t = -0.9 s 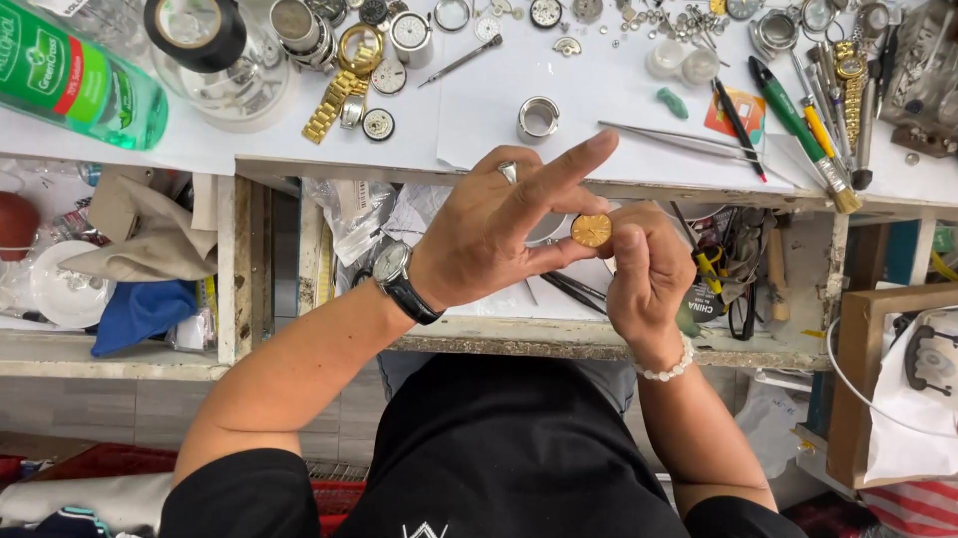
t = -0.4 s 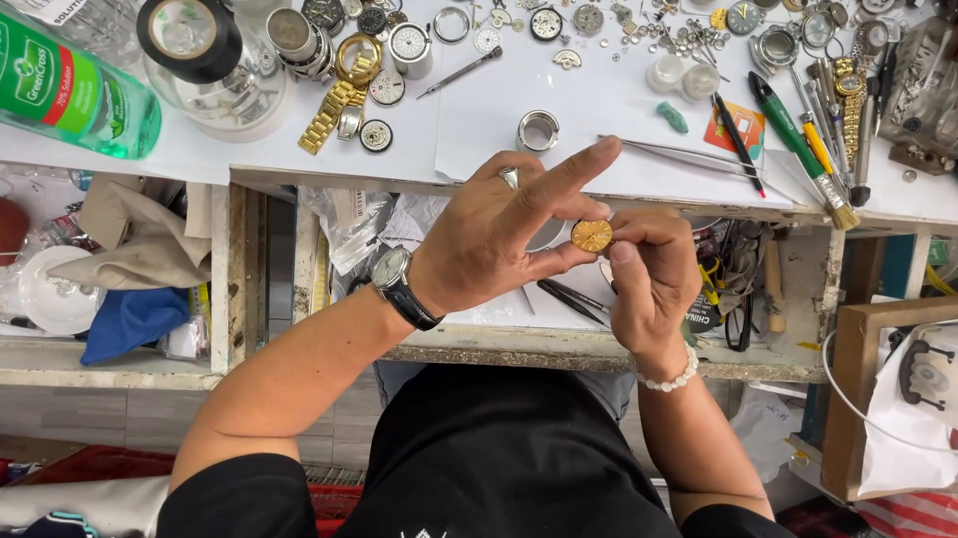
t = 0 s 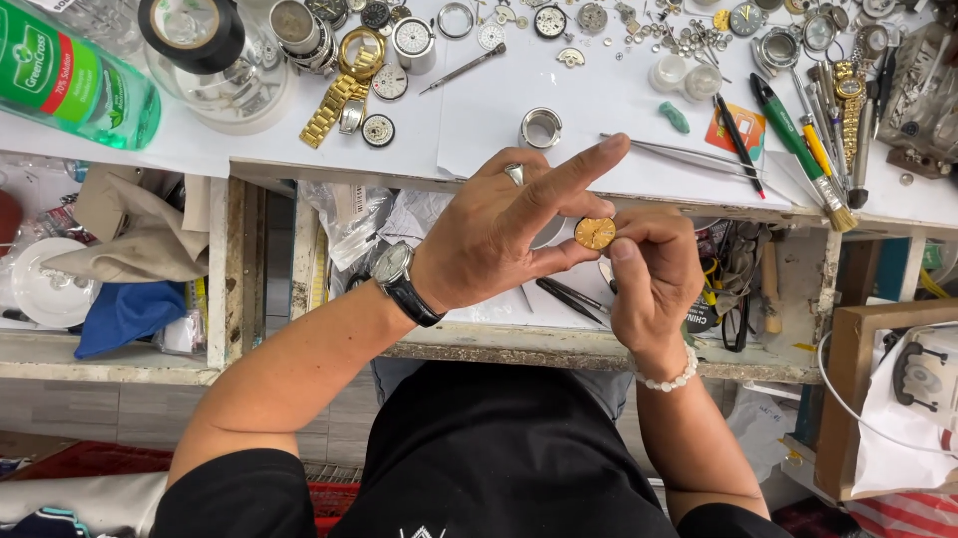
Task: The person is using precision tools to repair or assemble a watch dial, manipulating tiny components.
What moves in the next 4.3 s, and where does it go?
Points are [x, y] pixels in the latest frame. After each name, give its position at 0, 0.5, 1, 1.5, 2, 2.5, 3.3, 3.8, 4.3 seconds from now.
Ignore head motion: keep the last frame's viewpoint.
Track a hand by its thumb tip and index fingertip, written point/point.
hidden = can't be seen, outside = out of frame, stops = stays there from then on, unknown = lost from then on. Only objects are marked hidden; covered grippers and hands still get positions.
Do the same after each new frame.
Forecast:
left hand: [613, 242]/[603, 157] [613, 253]/[607, 160] [615, 253]/[603, 160] [617, 243]/[621, 174] [633, 197]/[654, 226] [646, 199]/[682, 267] [612, 242]/[623, 176] [605, 242]/[617, 169] [604, 247]/[610, 161]
right hand: [626, 241]/[626, 243] [638, 236]/[610, 250] [649, 251]/[619, 242] [642, 238]/[622, 261] [644, 229]/[641, 250] [643, 238]/[658, 276] [632, 243]/[621, 256] [624, 242]/[617, 253] [617, 242]/[611, 253]

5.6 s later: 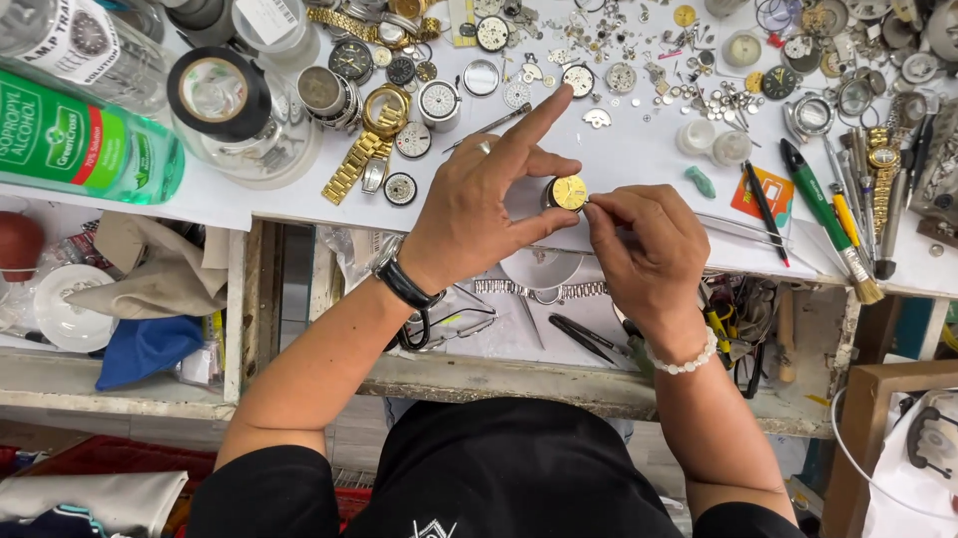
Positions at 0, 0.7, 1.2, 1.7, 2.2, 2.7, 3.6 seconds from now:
gold watch dial with movement: [569, 191] [566, 190] [565, 190] [574, 186] [589, 193] [589, 187] [591, 177]
left hand: [579, 223]/[562, 102] [581, 219]/[559, 112] [579, 225]/[547, 98] [582, 222]/[562, 99] [590, 220]/[589, 102] [593, 220]/[575, 93] [619, 240]/[578, 104]
right hand: [593, 206]/[596, 200] [594, 199]/[598, 191] [592, 202]/[599, 193] [762, 444]/[629, 460] outside [551, 372]/[563, 362] [588, 346]/[595, 341]

